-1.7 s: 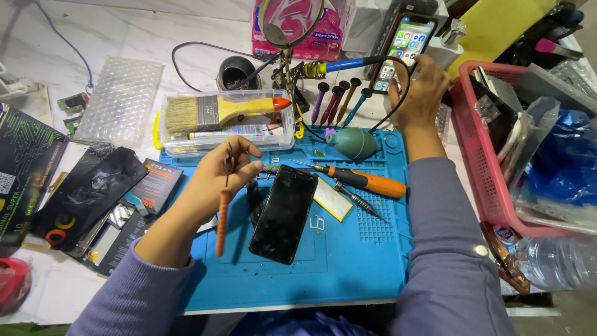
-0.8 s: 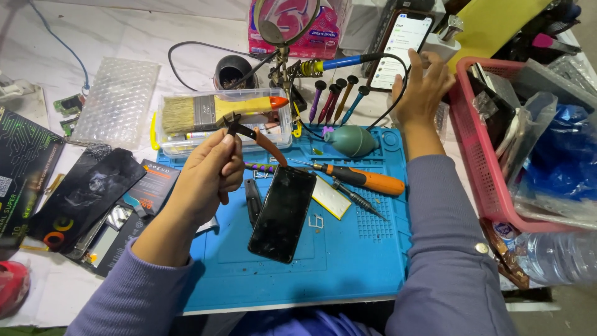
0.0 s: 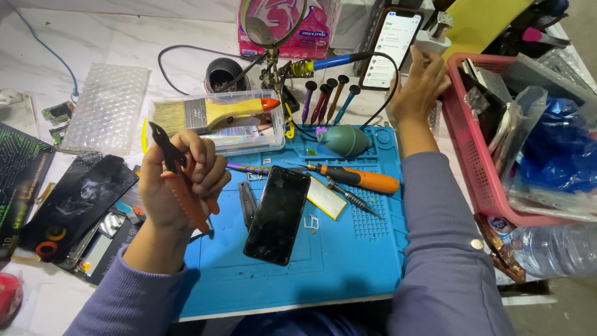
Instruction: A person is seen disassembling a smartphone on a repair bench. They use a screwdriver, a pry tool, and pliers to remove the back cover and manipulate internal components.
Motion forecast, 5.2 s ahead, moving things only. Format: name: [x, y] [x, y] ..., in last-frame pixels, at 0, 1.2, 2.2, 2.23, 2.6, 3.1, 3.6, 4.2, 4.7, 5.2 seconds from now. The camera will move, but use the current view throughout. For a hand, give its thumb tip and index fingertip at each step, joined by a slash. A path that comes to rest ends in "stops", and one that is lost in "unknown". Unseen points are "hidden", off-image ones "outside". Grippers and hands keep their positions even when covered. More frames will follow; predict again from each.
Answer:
orange-handled cutting pliers: [179, 175] [203, 168] [211, 156] [211, 154] [231, 161] [233, 164] [229, 165] [219, 163] [212, 161] [225, 163]
left hand: [157, 140]/[198, 164] [227, 167]/[222, 142] [193, 133]/[206, 127] [201, 136]/[208, 126] [237, 158]/[235, 123] [241, 155]/[246, 129] [238, 156]/[242, 130] [224, 149]/[229, 128] [219, 149]/[221, 129] [233, 152]/[231, 137]
right hand: [401, 70]/[414, 47] [390, 75]/[395, 50] [394, 72]/[404, 48] [394, 73]/[404, 48] [398, 59]/[411, 31] [386, 61]/[401, 21] [388, 65]/[407, 38] [386, 62]/[403, 34] [392, 67]/[410, 50] [376, 82]/[405, 56]

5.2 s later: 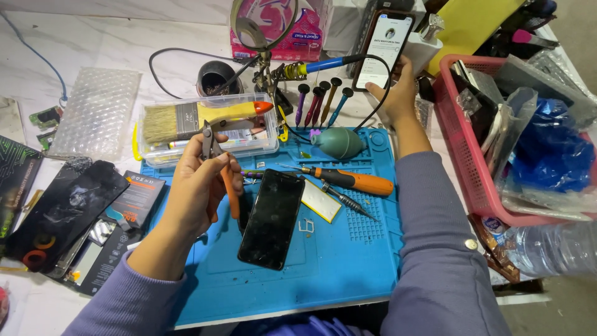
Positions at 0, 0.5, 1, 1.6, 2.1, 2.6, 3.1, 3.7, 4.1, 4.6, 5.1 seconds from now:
orange-handled cutting pliers: [217, 168] [225, 171] [227, 171] [227, 169] [226, 169] [226, 169] [226, 170] [225, 170] [224, 170] [224, 167] [253, 203]
left hand: [226, 157]/[223, 141] [230, 162]/[231, 141] [236, 163]/[237, 143] [234, 162]/[235, 141] [233, 162]/[233, 142] [234, 161]/[234, 141] [233, 161]/[233, 141] [233, 163]/[233, 141] [232, 161]/[233, 141] [226, 158]/[229, 140] [251, 201]/[260, 204]
right hand: [369, 84]/[398, 58] [387, 74]/[410, 54] [393, 74]/[389, 51] [378, 71]/[379, 65] [385, 80]/[366, 59] [382, 79]/[368, 58] [380, 83]/[370, 60] [374, 81]/[370, 64] [374, 81]/[370, 63] [444, 56]/[444, 40] [268, 222]/[259, 163]

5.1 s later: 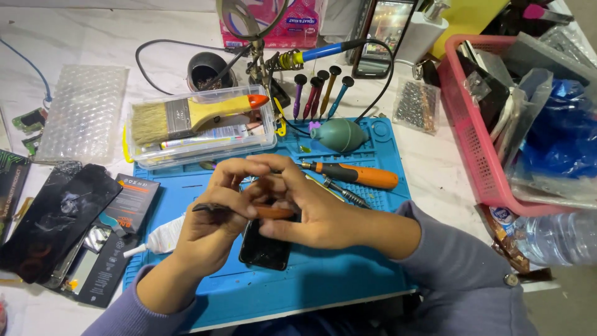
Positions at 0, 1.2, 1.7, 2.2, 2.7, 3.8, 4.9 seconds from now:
orange-handled cutting pliers: [244, 210] [352, 155] [332, 150] [307, 177] [291, 194] [301, 223] [287, 182]
black smartphone with stickers on its back: [268, 233] [269, 197] [257, 205] [249, 199] [235, 189] [264, 233] [238, 196]
left hand: [242, 209]/[252, 212] [263, 169]/[279, 155] [241, 159]/[259, 156] [249, 167]/[247, 151] [241, 161]/[224, 143] [277, 239]/[284, 197] [220, 154]/[234, 146]
right hand: [262, 229]/[250, 165] [343, 170]/[330, 137] [330, 166]/[328, 140] [306, 192]/[301, 191] [296, 207]/[294, 213] [298, 203]/[289, 202] [297, 189]/[302, 209]

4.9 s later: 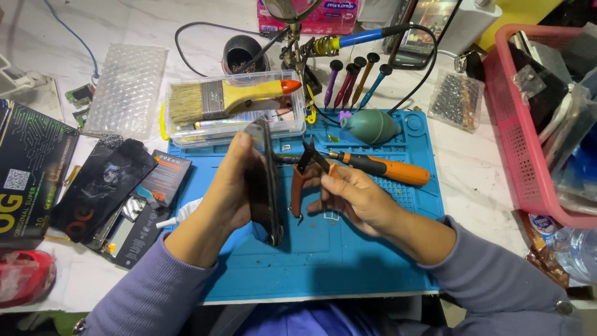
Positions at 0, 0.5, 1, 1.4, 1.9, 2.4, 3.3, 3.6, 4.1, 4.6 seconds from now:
orange-handled cutting pliers: [312, 173] [321, 176] [327, 177] [329, 188] [332, 175] [329, 178] [307, 217] [327, 231] [335, 203] [329, 184]
black smartphone with stickers on its back: [264, 182] [231, 185] [262, 176] [270, 162] [282, 186] [250, 177] [261, 164] [277, 178] [272, 160] [255, 150]
left hand: [250, 139]/[263, 133] [198, 141]/[254, 134] [277, 185]/[254, 122] [293, 187]/[260, 121] [307, 210]/[277, 148] [254, 196]/[250, 119] [205, 137]/[231, 131] [243, 153]/[252, 130] [223, 137]/[246, 130] [204, 129]/[240, 131]
right hand: [323, 181]/[325, 201] [341, 192]/[323, 199] [341, 209]/[310, 188] [319, 214]/[303, 189] [319, 191]/[306, 177] [317, 197]/[305, 183] [303, 239]/[285, 217] [309, 238]/[299, 223] [311, 220]/[305, 194] [318, 198]/[306, 175]

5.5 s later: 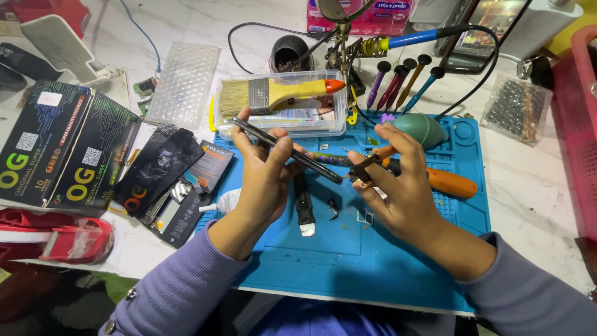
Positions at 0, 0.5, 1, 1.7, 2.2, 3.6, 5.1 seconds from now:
orange-handled cutting pliers: [373, 168] [371, 167] [367, 171] [352, 204] [354, 183] [349, 205] [533, 31]
black smartphone with stickers on its back: [286, 150] [307, 157] [315, 160] [276, 146] [269, 148] [266, 158] [278, 157]
left hand: [288, 139]/[248, 113] [332, 177]/[282, 120] [328, 173]/[289, 120] [259, 118]/[253, 120] [237, 118]/[255, 121] [232, 124]/[283, 110] [246, 123]/[295, 120]
right hand: [358, 179]/[351, 154] [361, 182]/[355, 161] [359, 188]/[349, 167] [339, 214]/[342, 204] [358, 188]/[343, 194] [351, 236]/[346, 229] [486, 45]/[522, 28]

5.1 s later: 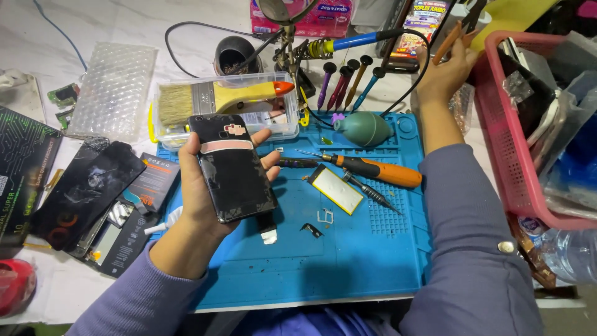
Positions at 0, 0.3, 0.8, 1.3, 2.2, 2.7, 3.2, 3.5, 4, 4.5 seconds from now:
orange-handled cutting pliers: [457, 35] [456, 35] [456, 38] [456, 40] [457, 39] [459, 39] [459, 38] [458, 39] [459, 39] [478, 34]
black smartphone with stickers on its back: [233, 167] [232, 167] [232, 168] [232, 167] [232, 167] [229, 172] [236, 183] [232, 186] [233, 183] [237, 181]
left hand: [193, 133]/[248, 126] [192, 133]/[248, 126] [191, 133]/[249, 126] [193, 133]/[248, 126] [193, 132]/[249, 129] [188, 133]/[235, 120] [224, 158]/[237, 122] [222, 159]/[237, 123] [218, 148]/[247, 125] [214, 144]/[241, 123]
right hand: [420, 47]/[448, 32] [422, 48]/[450, 28] [425, 54]/[446, 36] [427, 53]/[445, 38] [430, 52]/[446, 37] [430, 51]/[447, 37] [429, 52]/[448, 36] [431, 54]/[445, 39] [431, 53]/[446, 35] [453, 41]/[471, 29]

